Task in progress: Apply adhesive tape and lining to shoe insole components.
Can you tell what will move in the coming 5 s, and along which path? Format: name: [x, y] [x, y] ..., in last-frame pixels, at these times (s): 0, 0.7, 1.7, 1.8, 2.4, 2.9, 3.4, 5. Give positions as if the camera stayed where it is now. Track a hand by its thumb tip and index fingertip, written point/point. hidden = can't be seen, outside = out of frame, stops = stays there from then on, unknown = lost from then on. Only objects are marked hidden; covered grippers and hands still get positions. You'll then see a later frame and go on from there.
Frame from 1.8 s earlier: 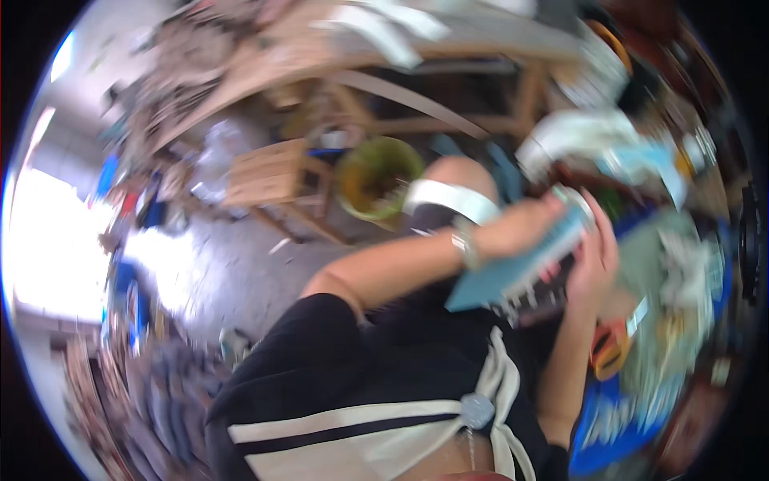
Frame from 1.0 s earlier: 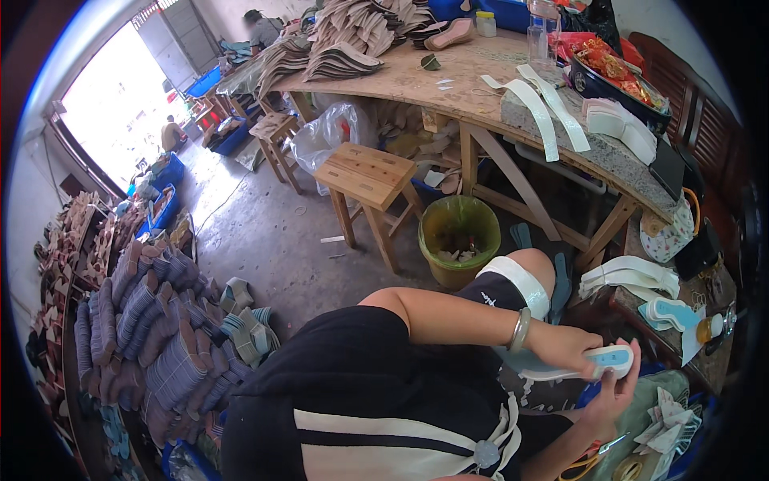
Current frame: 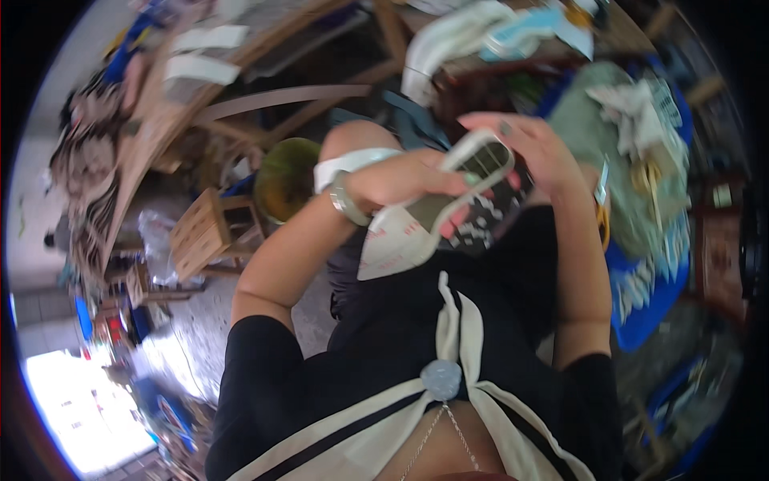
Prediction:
blue insole with white edging: [435, 207] [462, 188] [457, 179] [451, 158] [480, 159] [450, 153] [525, 157] [516, 39]
left hand: [468, 185]/[482, 197] [471, 100]/[504, 158] [473, 107]/[497, 138] [426, 74]/[482, 104] [511, 233]/[526, 175] [504, 204]/[533, 138] [509, 182]/[547, 126] [578, 254]/[620, 217]
right hand: [496, 129]/[468, 127] [507, 110]/[481, 102] [491, 145]/[506, 92] [494, 146]/[503, 106] [517, 185]/[494, 192] [518, 203]/[511, 176] [579, 166]/[571, 150] [531, 188]/[520, 171]

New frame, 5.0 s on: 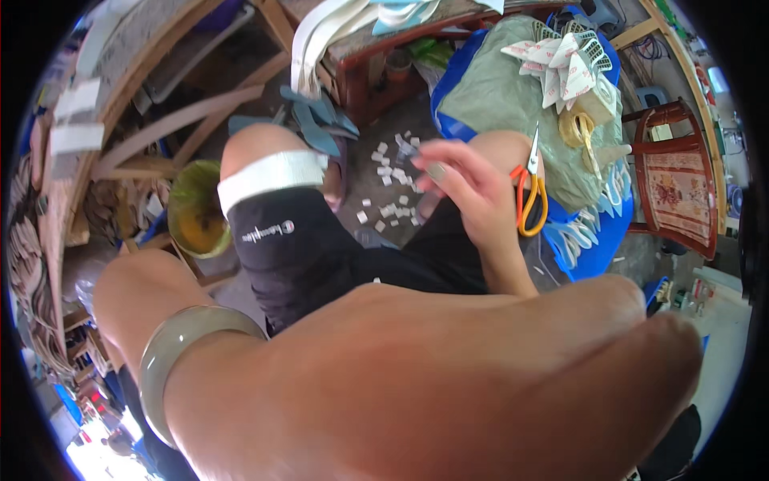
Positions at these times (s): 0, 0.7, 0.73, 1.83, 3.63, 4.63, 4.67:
white edging strip: [272, 176] [272, 176] [272, 176] [244, 191] [377, 190] [343, 155] [340, 156]
left hand: [497, 309]/[564, 241] [334, 390]/[341, 381] [328, 380]/[329, 374] [241, 215]/[236, 208] [372, 208]/[372, 193] [355, 245]/[370, 178] [357, 240]/[363, 176]
right hand: [439, 169]/[424, 152] [290, 184]/[285, 154] [291, 185]/[284, 155] [276, 192]/[264, 184] [626, 61]/[625, 47] [345, 245]/[322, 229] [339, 247]/[314, 227]

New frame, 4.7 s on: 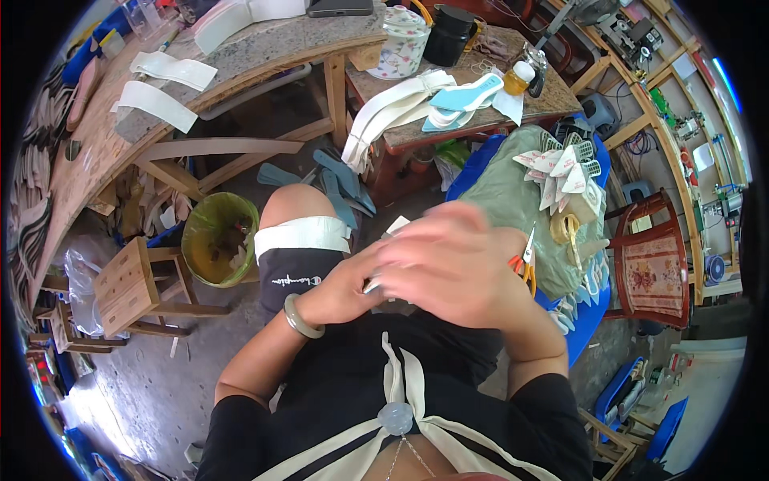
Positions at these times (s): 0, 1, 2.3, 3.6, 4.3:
blue pointed insole: hidden [294, 213] [374, 205] [387, 216] [320, 218]
white edging strip: [395, 227] [391, 213] [428, 223] [401, 253] [360, 210]
left hand: [394, 296]/[411, 247] [310, 268]/[334, 237] [370, 208]/[384, 198] [387, 236]/[383, 210] [298, 195]/[344, 161]
right hand: [407, 290]/[398, 271] [412, 280]/[401, 283] [433, 203]/[427, 189] [409, 222]/[409, 221] [385, 226]/[377, 212]

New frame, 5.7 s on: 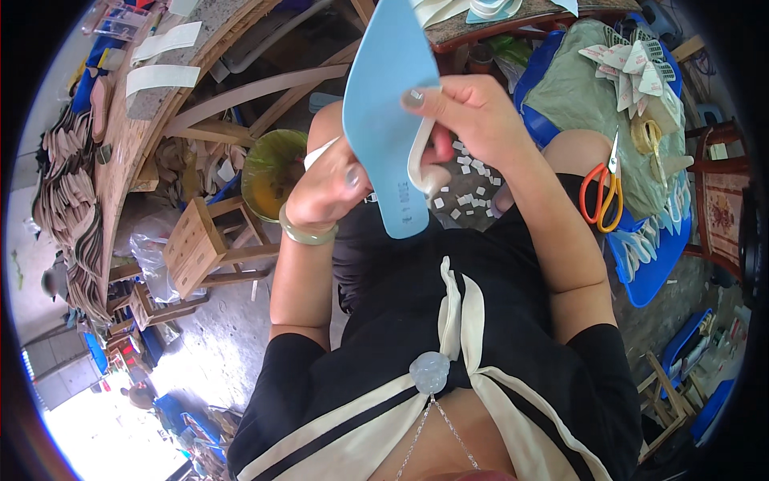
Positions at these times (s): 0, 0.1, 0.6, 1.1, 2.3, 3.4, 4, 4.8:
blue pointed insole: [390, 118] [392, 117] [330, 123] [288, 148] [434, 155] [392, 145] [389, 150] [382, 138]
white edging strip: [418, 154] [415, 149] [414, 143] [388, 170] [459, 137] [368, 83] [350, 92] [344, 85]
left hand: [377, 166]/[424, 118] [385, 170]/[422, 114] [363, 117]/[360, 78] [269, 144]/[295, 90] [425, 177]/[418, 165] [347, 95]/[377, 66] [385, 110]/[362, 73] [420, 126]/[425, 116]
right hand: [408, 98]/[412, 118] [406, 93]/[408, 114] [453, 128]/[432, 105] [432, 192]/[421, 172] [473, 121]/[456, 98] [428, 138]/[422, 119] [417, 144]/[412, 126] [456, 113]/[436, 112]

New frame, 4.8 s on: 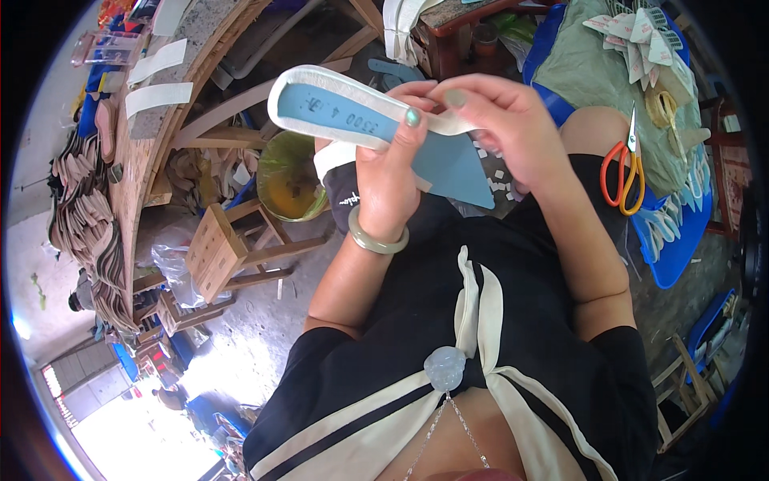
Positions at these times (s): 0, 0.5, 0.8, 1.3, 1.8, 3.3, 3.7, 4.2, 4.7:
blue pointed insole: [382, 132] [370, 138] [372, 131] [385, 142] [377, 123] [414, 131] [430, 121] [451, 125] [418, 147]
white edging strip: [336, 83] [320, 91] [329, 83] [345, 111] [352, 88] [376, 93] [402, 70] [434, 64] [462, 75]
left hand: [419, 116]/[426, 105] [375, 108]/[396, 97] [409, 109]/[409, 94] [434, 134]/[440, 119] [431, 115]/[435, 105] [448, 121]/[463, 103] [472, 117]/[482, 112] [490, 122]/[494, 115] [471, 114]/[466, 124]
right hand: [456, 99]/[436, 100] [454, 128]/[442, 121] [447, 129]/[440, 123] [455, 132]/[438, 124] [589, 121]/[596, 98] [608, 172]/[623, 151] [624, 170]/[633, 148] [502, 143]/[493, 160] [479, 54]/[454, 50]

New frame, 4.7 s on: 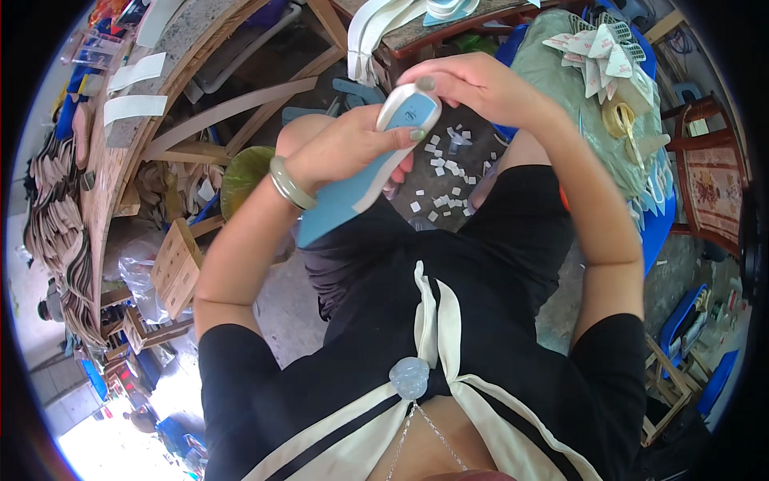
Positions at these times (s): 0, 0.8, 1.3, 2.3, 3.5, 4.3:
blue pointed insole: [370, 162] [384, 153] [358, 131] [331, 127] [422, 144] outside
white edging strip: [415, 94] [410, 104] [375, 104] [391, 127] [425, 68] outside
orange-handled scissors: [564, 196] [564, 196] [564, 196] [564, 196] [564, 196] [578, 148]
left hand: [421, 130]/[417, 141] [362, 83]/[414, 119] [388, 130]/[383, 111] [362, 119]/[364, 101] [444, 128]/[441, 108] outside
right hand: [432, 74]/[409, 70] [421, 86]/[396, 79] [407, 134]/[386, 80] [402, 89]/[387, 96] [444, 73]/[434, 55] [557, 183]/[583, 157]

